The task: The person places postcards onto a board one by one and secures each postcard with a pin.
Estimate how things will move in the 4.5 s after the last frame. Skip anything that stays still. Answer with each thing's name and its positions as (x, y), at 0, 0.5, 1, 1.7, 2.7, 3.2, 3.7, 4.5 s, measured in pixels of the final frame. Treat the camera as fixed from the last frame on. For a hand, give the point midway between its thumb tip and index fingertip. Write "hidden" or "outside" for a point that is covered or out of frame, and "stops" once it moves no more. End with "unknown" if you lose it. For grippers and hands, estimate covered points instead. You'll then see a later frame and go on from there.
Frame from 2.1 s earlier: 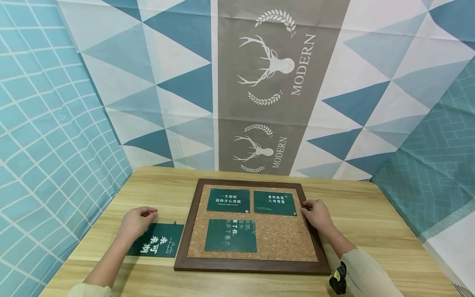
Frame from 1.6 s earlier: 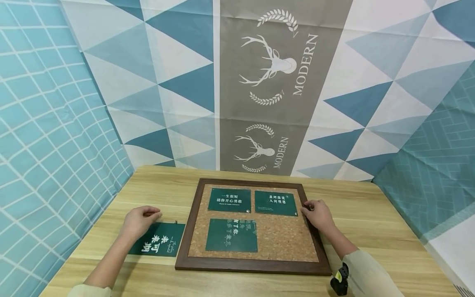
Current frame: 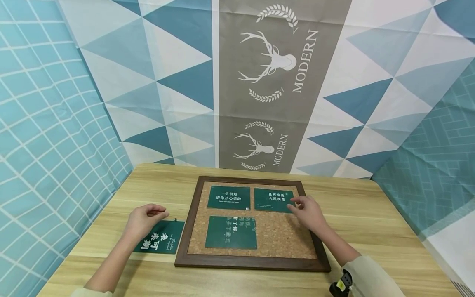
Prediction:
small metal thumbtack: (168, 212) (170, 212) (172, 213) (176, 213) (189, 213) (197, 214) (203, 217) (209, 218)
left hand: (160, 215) (162, 214) (165, 214) (169, 213) (183, 215) (191, 217) (198, 220) (205, 221)
right hand: (286, 205) (279, 208) (270, 211) (255, 217) (241, 230) (237, 237) (237, 241) (237, 241)

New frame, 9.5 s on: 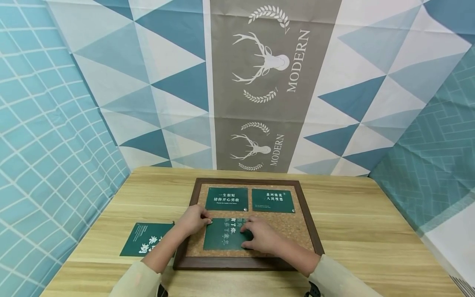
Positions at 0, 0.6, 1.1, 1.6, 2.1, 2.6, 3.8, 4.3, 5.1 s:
left hand: (206, 224) (206, 224) (206, 224) (207, 224) (201, 222) (193, 220) (166, 222) (152, 224) (136, 227)
right hand: (237, 242) (237, 243) (237, 243) (237, 242) (242, 236) (256, 222) (301, 213) (302, 216) (303, 217)

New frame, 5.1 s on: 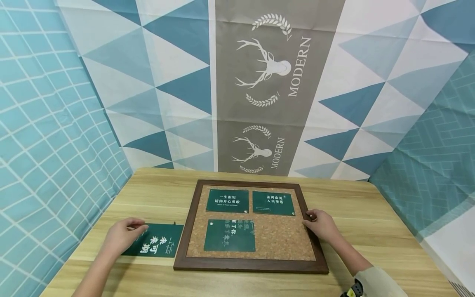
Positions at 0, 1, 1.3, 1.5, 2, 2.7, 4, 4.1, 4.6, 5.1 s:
green postcard with large white characters 未来可期: (154, 240) (154, 240) (153, 240) (153, 240) (153, 240) (149, 240) (157, 225) (159, 224) (172, 222) (182, 224)
left hand: (139, 227) (136, 232) (134, 232) (133, 232) (133, 234) (132, 228) (133, 213) (136, 212) (148, 209) (160, 210)

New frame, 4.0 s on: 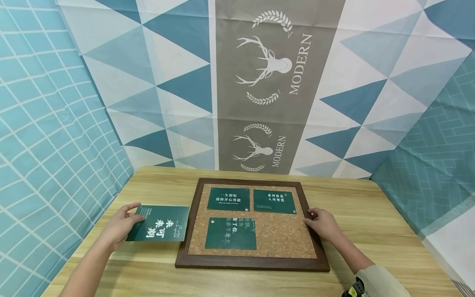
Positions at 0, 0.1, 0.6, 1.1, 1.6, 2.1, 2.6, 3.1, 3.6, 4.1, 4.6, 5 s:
green postcard with large white characters 未来可期: (158, 224) (160, 223) (173, 221) (183, 222) (196, 219) (206, 221) (213, 223) (219, 223) (222, 223) (228, 223) (235, 222) (239, 222)
left hand: (134, 211) (137, 210) (149, 207) (161, 208) (172, 207) (183, 209) (190, 211) (197, 210) (200, 210) (206, 209) (213, 210) (217, 209)

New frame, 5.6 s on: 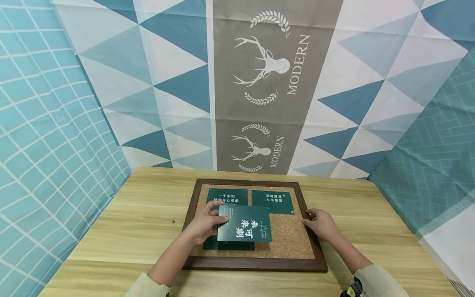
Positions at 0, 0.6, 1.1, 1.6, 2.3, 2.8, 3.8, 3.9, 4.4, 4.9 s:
green postcard with large white characters 未来可期: (244, 224) (254, 225) (263, 228) (271, 229) (275, 232) (276, 231) (279, 234) stops
left hand: (222, 211) (232, 212) (241, 215) (249, 217) (254, 220) (255, 222) (258, 225) stops

